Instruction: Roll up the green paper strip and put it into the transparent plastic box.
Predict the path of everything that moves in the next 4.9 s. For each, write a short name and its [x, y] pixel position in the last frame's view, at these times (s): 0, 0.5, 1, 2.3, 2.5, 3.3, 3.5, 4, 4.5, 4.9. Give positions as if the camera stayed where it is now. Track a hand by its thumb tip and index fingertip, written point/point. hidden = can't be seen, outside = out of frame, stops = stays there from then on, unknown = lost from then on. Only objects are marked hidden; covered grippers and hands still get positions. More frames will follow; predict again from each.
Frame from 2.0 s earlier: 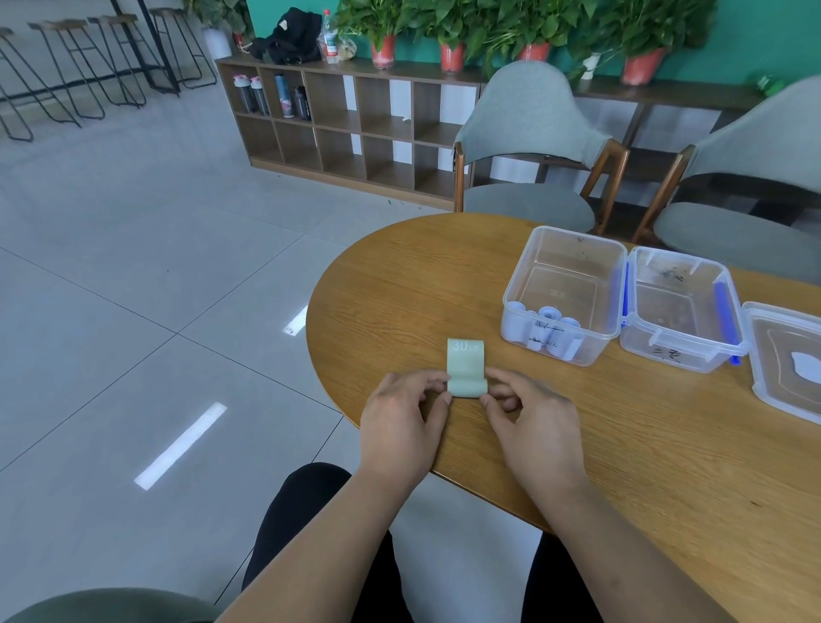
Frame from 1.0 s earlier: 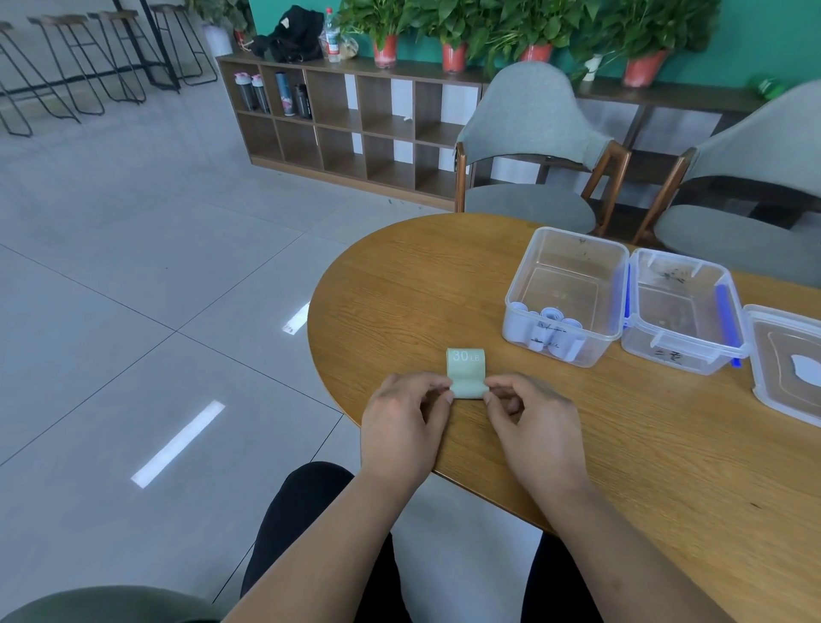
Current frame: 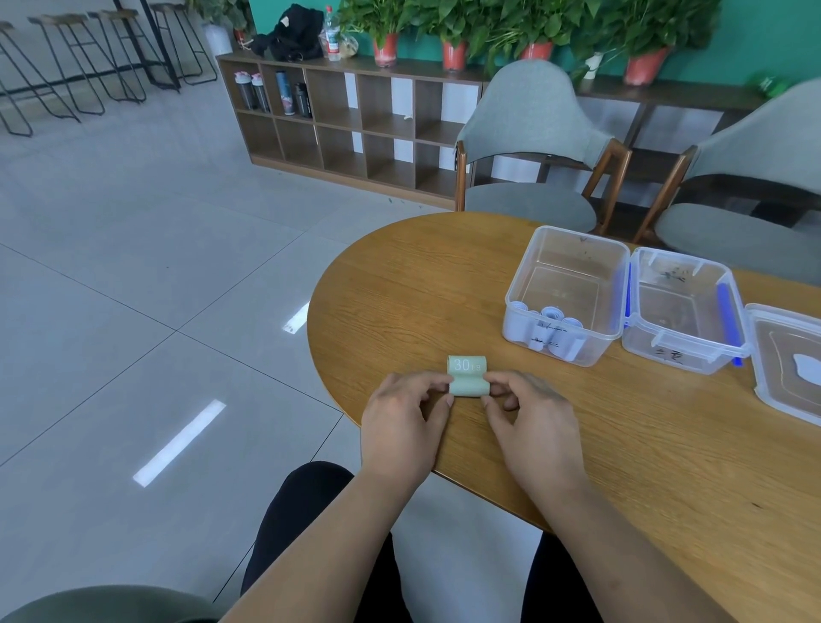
green paper strip: [468, 378] [470, 381] [470, 384] [470, 379] [469, 377] [544, 387] [596, 386] [707, 355] [742, 314] [745, 320]
clear plastic box with blue latches: [682, 310] [682, 310] [682, 310] [682, 310] [682, 310] [682, 310] [682, 310] [682, 310] [690, 308] [700, 325]
left hand: [448, 396]/[450, 377] [452, 395]/[452, 375] [450, 394]/[452, 379] [456, 394]/[455, 367] [459, 390]/[457, 367] [538, 397]/[544, 360] [598, 401]/[594, 369] [707, 368]/[688, 349] [655, 329]/[671, 324] [653, 349]/[688, 347]
right hand: [486, 400]/[483, 377] [485, 398]/[484, 380] [486, 397]/[487, 382] [482, 393]/[486, 367] [481, 391]/[484, 362] [561, 396]/[555, 373] [614, 393]/[611, 369] [731, 349]/[717, 342] [765, 299]/[759, 291] [769, 308]/[764, 297]

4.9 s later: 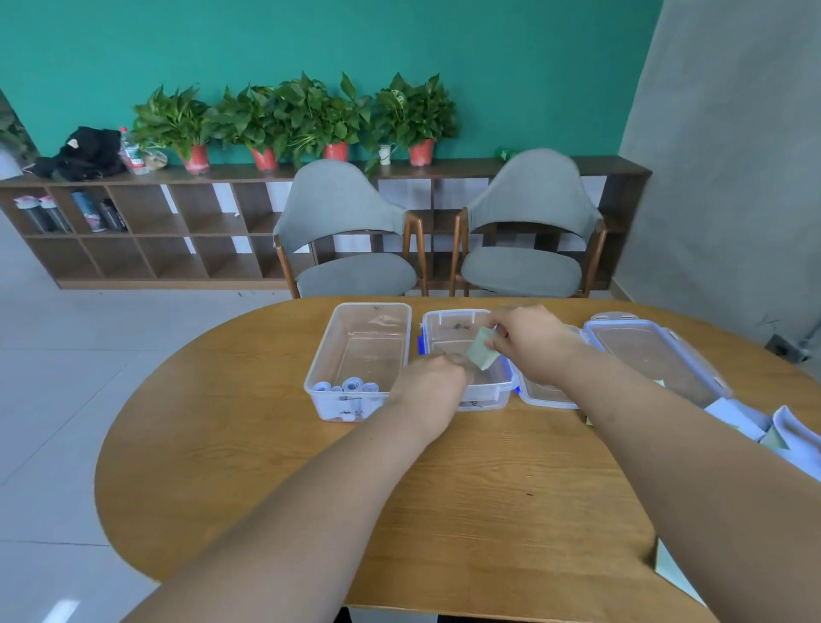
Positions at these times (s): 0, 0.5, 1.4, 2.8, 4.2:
green paper strip: [482, 348] [452, 395] [448, 398] [456, 400] [456, 401]
green paper strip: [672, 569] [672, 569] [672, 569] [672, 569] outside
clear plastic box with blue latches: [466, 357] [475, 371] stops
left hand: [429, 391]/[455, 381] [443, 398]/[437, 367] [445, 398]/[439, 354] [448, 396]/[443, 345] [650, 461]/[647, 417]
right hand: [490, 335]/[489, 327] [461, 379]/[448, 368] [458, 390]/[443, 385] [453, 380]/[452, 387] [702, 439]/[696, 424]

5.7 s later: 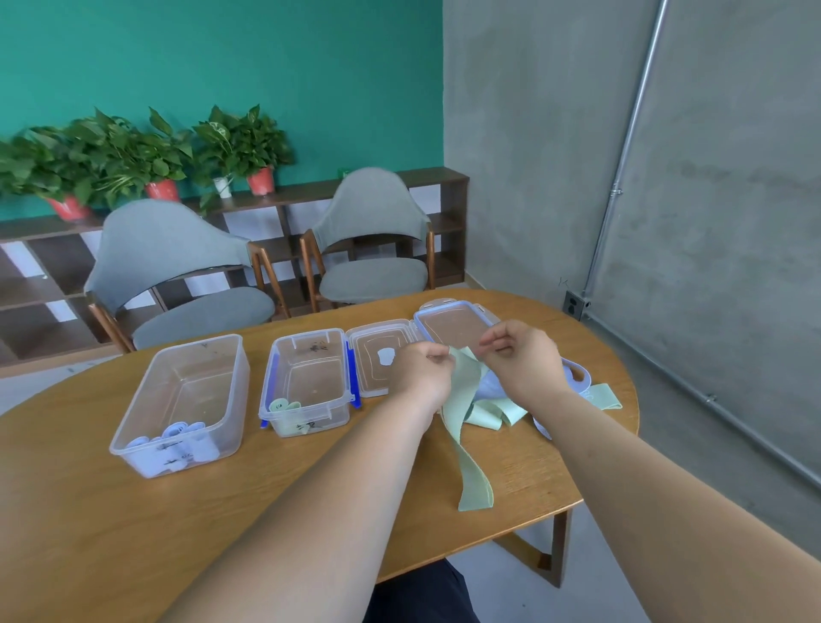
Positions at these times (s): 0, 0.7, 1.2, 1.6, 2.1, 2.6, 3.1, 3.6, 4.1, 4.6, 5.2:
green paper strip: [458, 417] [300, 400] [37, 521] outside outside [49, 532] [57, 530] [31, 549] [33, 550] [18, 564] outside
left hand: [447, 351]/[447, 343] [280, 355]/[288, 343] [69, 408]/[90, 394] outside outside [10, 553]/[19, 548] [33, 536]/[41, 524] [8, 552]/[11, 534] [1, 563]/[7, 538] [6, 603]/[13, 570] outside/[37, 617]
right hand: [492, 353]/[482, 345] [316, 342]/[320, 334] [87, 389]/[81, 347] outside outside [91, 526]/[93, 533] [79, 521]/[107, 495] [69, 527]/[76, 496] [88, 526]/[90, 505] [96, 552]/[85, 539] outside

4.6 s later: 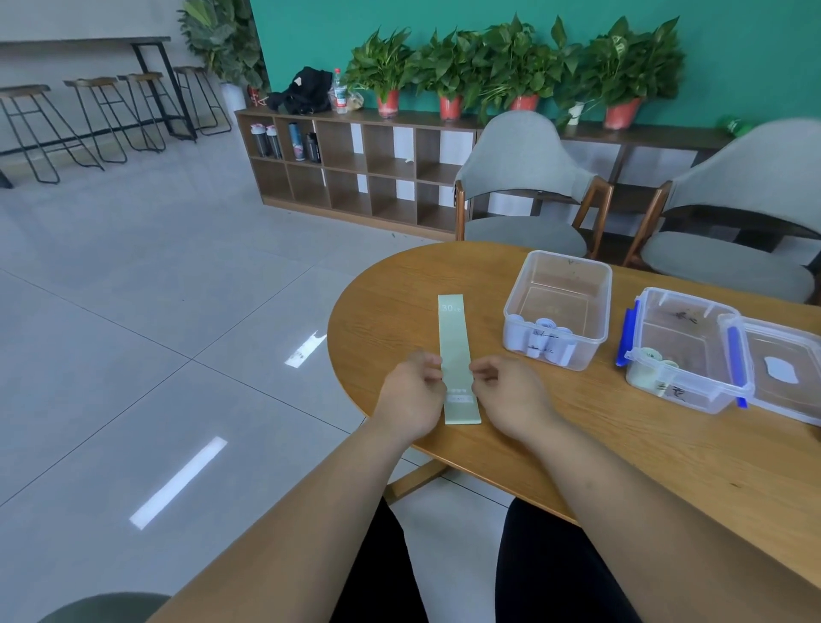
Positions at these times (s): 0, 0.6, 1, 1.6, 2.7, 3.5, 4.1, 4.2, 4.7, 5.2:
left hand: [434, 378]/[439, 359] [442, 412]/[450, 400] [447, 417]/[453, 410] [446, 412]/[452, 407] [449, 413]/[449, 403] [449, 408]/[453, 402] [451, 410]/[453, 401] [451, 408]/[453, 402] [450, 400]/[451, 396] [451, 403]/[452, 394]
right hand: [480, 381]/[471, 367] [470, 431]/[464, 416] [472, 422]/[468, 418] [477, 415]/[475, 411] [474, 407]/[472, 402] stops

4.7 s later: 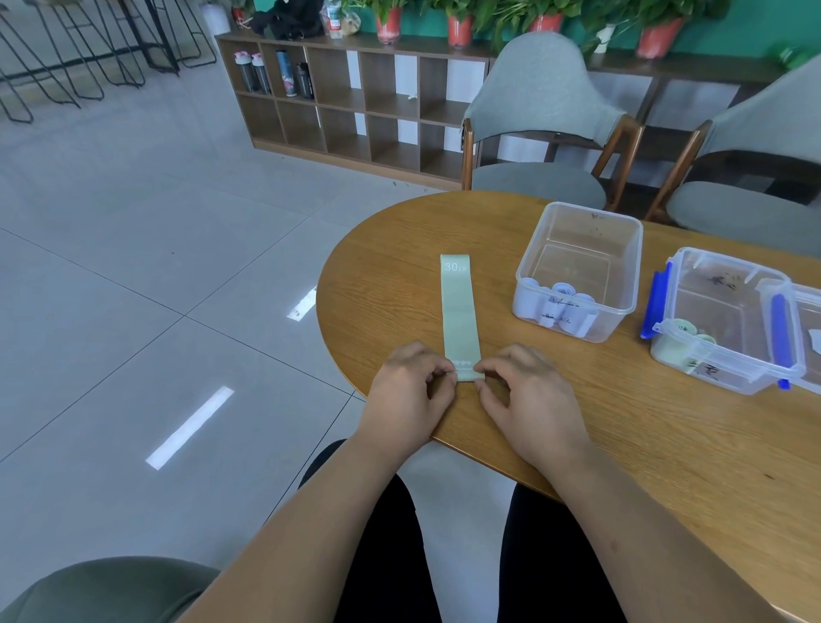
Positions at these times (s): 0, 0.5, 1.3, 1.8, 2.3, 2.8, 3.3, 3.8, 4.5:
left hand: [451, 375]/[453, 371] [452, 378]/[454, 369] [453, 381]/[454, 374] [451, 380]/[455, 369] [452, 376]/[452, 366] [446, 368]/[451, 364] [446, 362]/[450, 351] [446, 360]/[448, 347] [445, 355]/[449, 344]
right hand: [481, 382]/[480, 371] [482, 378]/[481, 373] [484, 379]/[482, 377] [483, 380]/[480, 371] [482, 374]/[480, 370] [482, 365]/[478, 355] [483, 357]/[481, 352] stops

